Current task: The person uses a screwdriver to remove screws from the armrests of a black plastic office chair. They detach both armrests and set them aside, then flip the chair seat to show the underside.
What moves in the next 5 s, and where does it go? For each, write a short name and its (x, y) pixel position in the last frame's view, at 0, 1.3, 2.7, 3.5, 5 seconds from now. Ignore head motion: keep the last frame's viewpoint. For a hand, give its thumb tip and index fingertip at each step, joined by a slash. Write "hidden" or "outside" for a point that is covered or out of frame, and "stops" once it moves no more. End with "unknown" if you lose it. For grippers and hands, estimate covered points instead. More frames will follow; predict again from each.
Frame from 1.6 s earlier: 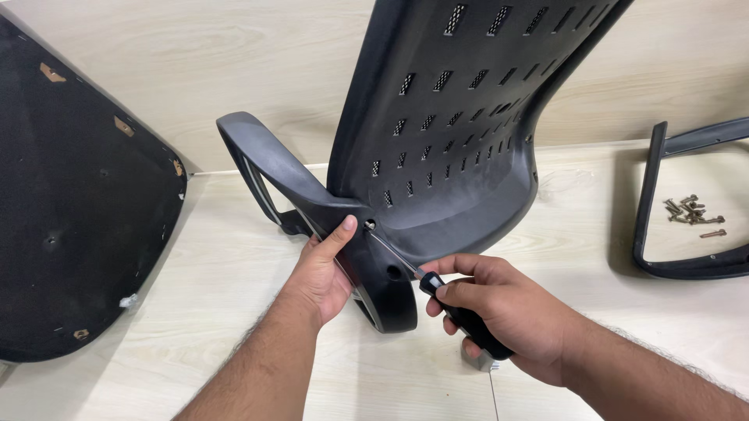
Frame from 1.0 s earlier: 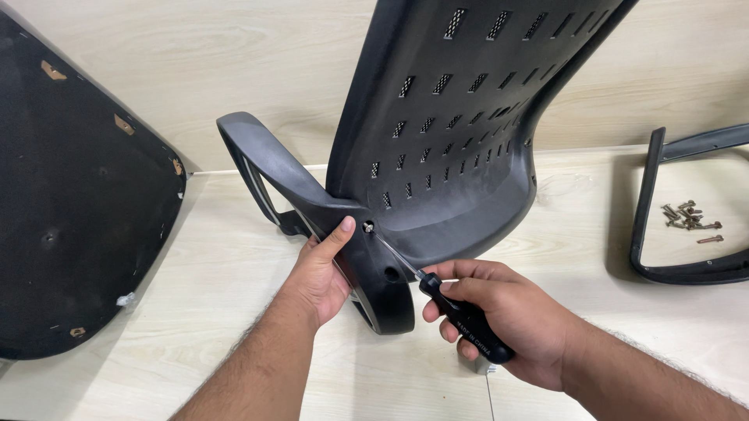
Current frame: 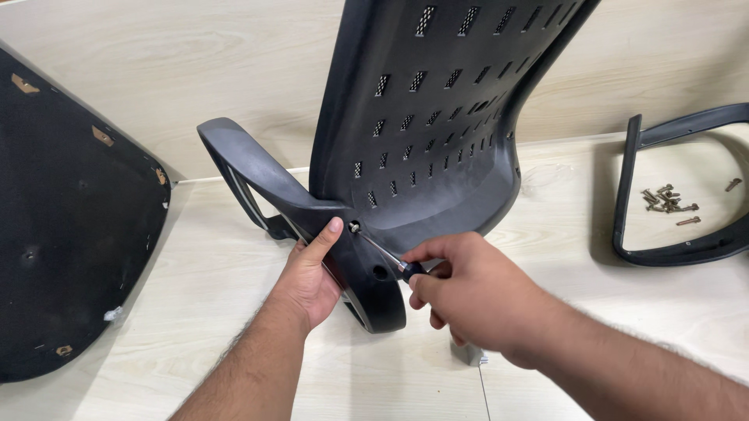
black-handled flathead screwdriver: (415, 275) (428, 281) (432, 291) (425, 291) (419, 293)
right hand: (411, 283)/(403, 274) (428, 263)/(416, 282) (438, 273)/(420, 295) (432, 271)/(405, 297) (410, 286)/(405, 294)

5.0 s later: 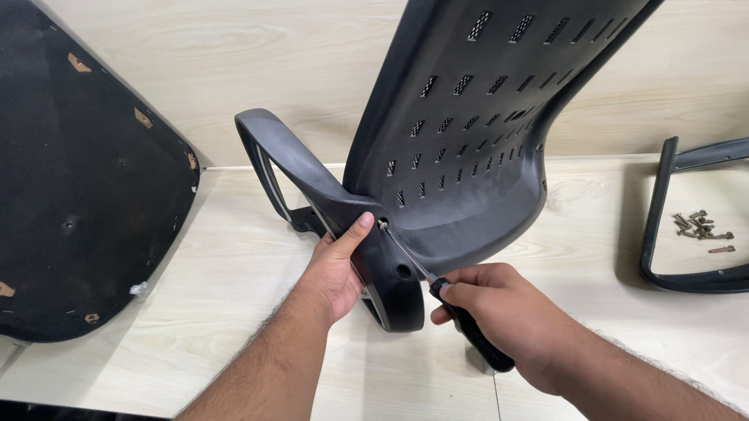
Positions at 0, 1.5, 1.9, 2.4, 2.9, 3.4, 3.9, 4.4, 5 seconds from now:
black-handled flathead screwdriver: (446, 296) (445, 301) (435, 311) (434, 305) (439, 302) (443, 285) (469, 273) (421, 230) (418, 221)
left hand: (369, 212)/(368, 218) (390, 214)/(342, 221) (392, 218)/(350, 222) (388, 224)/(340, 229) (389, 219)/(348, 223) (388, 215)/(344, 223) (383, 216)/(341, 224) (382, 230)/(350, 229) (379, 229)/(365, 226)
right hand: (438, 288)/(430, 295) (416, 297)/(418, 293) (421, 269)/(408, 287) (399, 297)/(404, 294) (425, 279)/(409, 271) (415, 290)/(420, 266) (424, 272)/(429, 274) (385, 219)/(393, 231) (384, 227)/(394, 229)

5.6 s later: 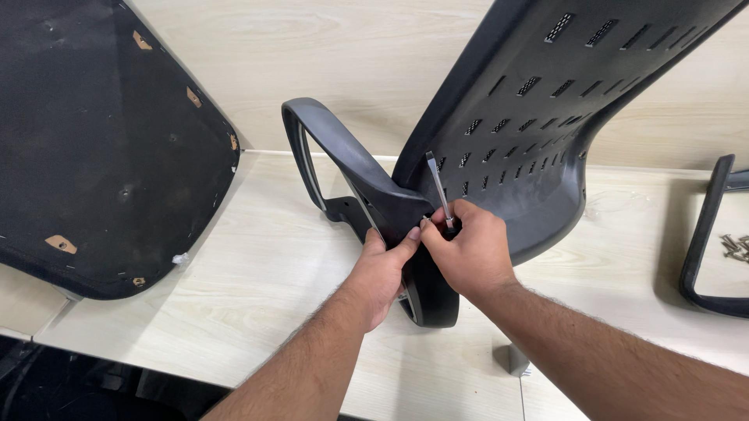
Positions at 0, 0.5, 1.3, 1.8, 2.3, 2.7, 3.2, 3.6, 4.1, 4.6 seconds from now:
black-handled flathead screwdriver: (451, 227) (454, 228) (484, 321) (477, 302) (477, 302) (476, 301) (478, 294) (481, 288) (475, 293) (476, 305)
left hand: (418, 226)/(396, 225) (404, 204)/(406, 203) (403, 205)/(404, 209) (405, 206)/(401, 207) (421, 217)/(393, 210) (423, 220)/(392, 211) (419, 218)/(394, 207) (421, 220)/(390, 211) (423, 219)/(389, 210) (428, 217)/(388, 215)
right hand: (425, 224)/(437, 228) (421, 228)/(435, 223) (469, 299)/(448, 296) (454, 270)/(442, 272) (452, 269)/(438, 277) (453, 264)/(435, 279) (459, 263)/(428, 272) (453, 260)/(426, 273) (454, 260)/(434, 274) (444, 279)/(442, 273)

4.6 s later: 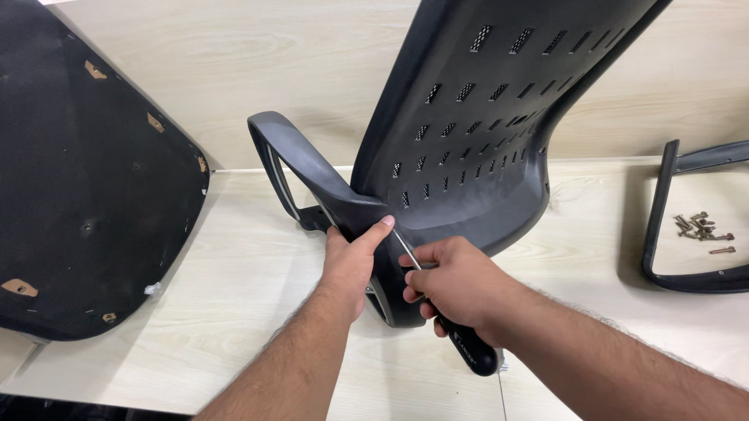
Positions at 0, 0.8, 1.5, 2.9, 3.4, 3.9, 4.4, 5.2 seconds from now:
black-handled flathead screwdriver: (438, 299) (452, 278) (414, 234) (530, 310) (578, 315) (640, 287) outside outside
small metal screw: (384, 221) (378, 221) (383, 223) (490, 284) (522, 286) (585, 253) (693, 232) (719, 227)
left hand: (389, 220)/(354, 222) (379, 228)/(377, 233) (352, 219)/(343, 236) (407, 298)/(399, 336) (520, 294)/(531, 285) (581, 260)/(585, 251) (709, 251)/(697, 235) outside/(728, 232)
right hand: (406, 277)/(405, 273) (423, 251)/(415, 250) (382, 227)/(393, 236) (486, 297)/(491, 300) (534, 290)/(528, 295) (591, 260)/(590, 262) (705, 231)/(704, 234) (742, 230)/(719, 226)

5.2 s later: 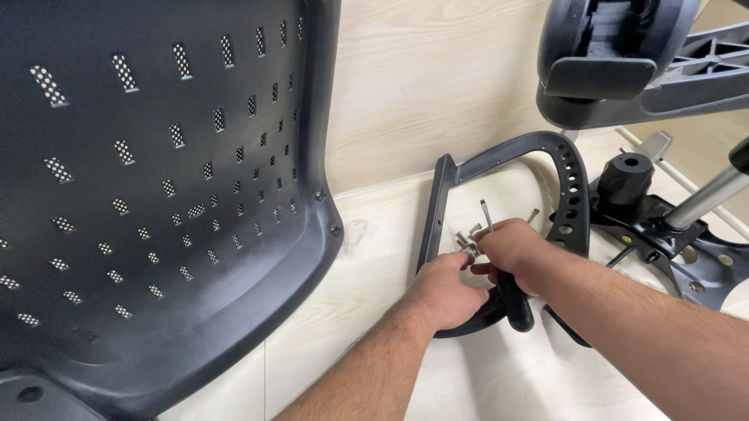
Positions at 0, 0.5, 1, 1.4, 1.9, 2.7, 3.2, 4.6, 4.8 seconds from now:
black-handled flathead screwdriver: (503, 264) (471, 290) (376, 381) outside outside outside outside outside outside
left hand: (482, 295)/(466, 257) (409, 280)/(412, 268) (267, 375)/(269, 376) outside (46, 414)/(58, 391) (6, 403)/(39, 372) (37, 411)/(70, 388) stops
right hand: (485, 247)/(473, 243) (448, 276)/(436, 271) (353, 357)/(349, 353) (238, 396)/(238, 404) outside outside/(167, 420) outside outside outside

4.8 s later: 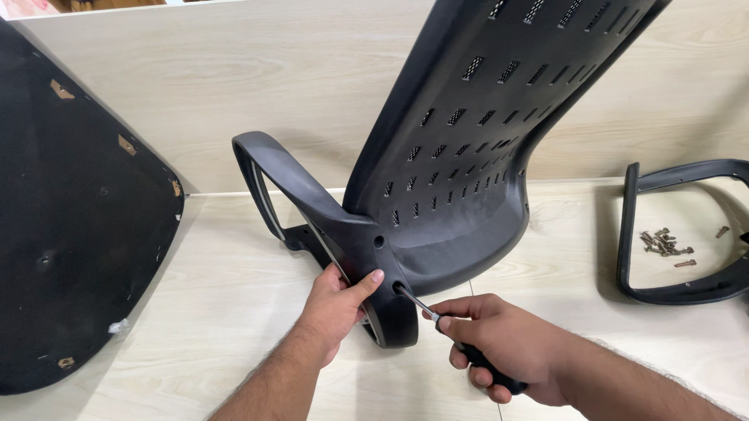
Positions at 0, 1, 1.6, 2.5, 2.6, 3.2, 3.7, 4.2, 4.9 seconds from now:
black-handled flathead screwdriver: (456, 336) (439, 339) (459, 342) (459, 333) (460, 333) (462, 316) (459, 332) (457, 318) (446, 326)
right hand: (439, 325)/(429, 320) (436, 355)/(418, 328) (457, 337)/(440, 333) (472, 325)/(458, 329) (465, 320)/(455, 335) (461, 331)/(468, 338) (460, 326)/(448, 333) (456, 326)/(449, 329) (452, 346)/(458, 353)

